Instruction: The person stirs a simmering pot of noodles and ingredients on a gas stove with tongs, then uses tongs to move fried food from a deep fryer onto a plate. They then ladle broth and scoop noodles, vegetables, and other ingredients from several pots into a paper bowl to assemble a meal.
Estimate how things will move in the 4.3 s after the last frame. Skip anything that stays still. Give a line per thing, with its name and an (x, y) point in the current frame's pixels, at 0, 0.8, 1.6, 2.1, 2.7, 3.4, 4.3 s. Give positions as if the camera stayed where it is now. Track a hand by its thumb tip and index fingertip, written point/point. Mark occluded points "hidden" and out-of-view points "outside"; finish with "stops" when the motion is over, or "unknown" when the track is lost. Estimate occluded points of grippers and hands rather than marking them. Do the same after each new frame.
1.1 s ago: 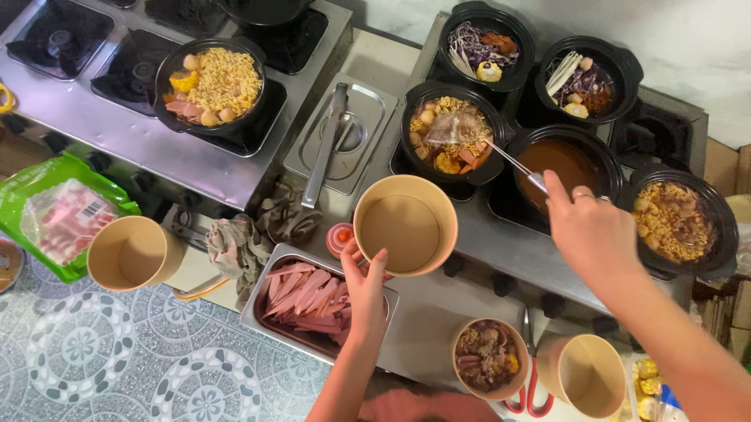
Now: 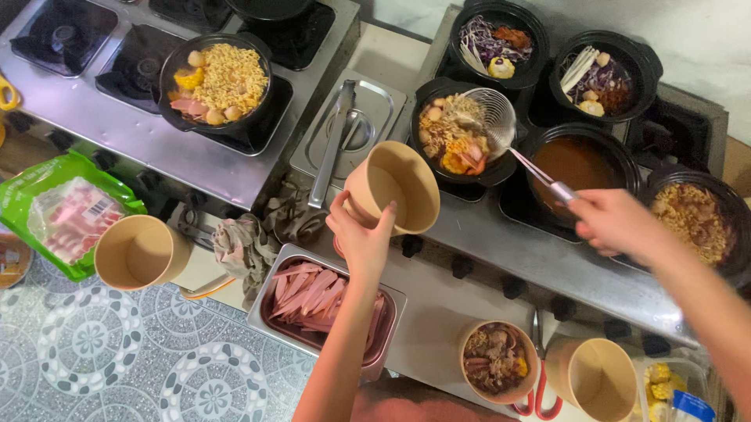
brown paper bowl: (394, 190) (401, 182) (397, 173) (393, 148) (412, 123) (456, 116) (464, 122)
wire skimmer with metal handle: (509, 148) (491, 155) (509, 149) (536, 125) (593, 94) (633, 62) (543, 118)
scoop of noodles with sausage: (451, 132) (453, 131) (464, 122) (484, 93) (526, 41) (553, 10) (461, 124)
left hand: (393, 206)/(343, 193) (393, 196)/(349, 185) (387, 186)/(344, 177) (385, 155)/(340, 147) (427, 117)/(363, 110) (453, 97)/(397, 108) (428, 129)/(411, 131)
right hand: (575, 204)/(563, 208) (544, 214)/(523, 217) (572, 218)/(542, 217) (607, 211)/(569, 208) (678, 197)/(623, 191) (735, 187)/(663, 182) (633, 254)/(642, 222)

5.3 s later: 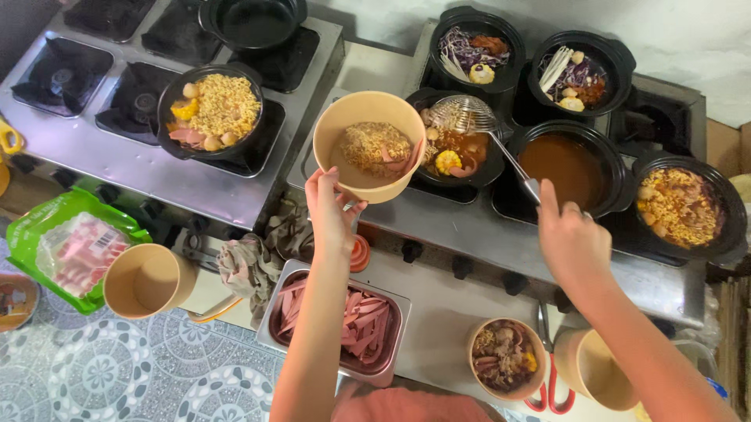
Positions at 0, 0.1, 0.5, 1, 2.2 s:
wire skimmer with metal handle: (490, 134) (485, 132) (480, 151) (505, 129) (467, 169)
scoop of noodles with sausage: (375, 149) (380, 148) (380, 153) (379, 154) (365, 161)
right hand: (542, 213)/(546, 182) (538, 207)/(539, 176) (540, 214)/(544, 191) (571, 163)/(573, 168) (520, 218)/(504, 229)

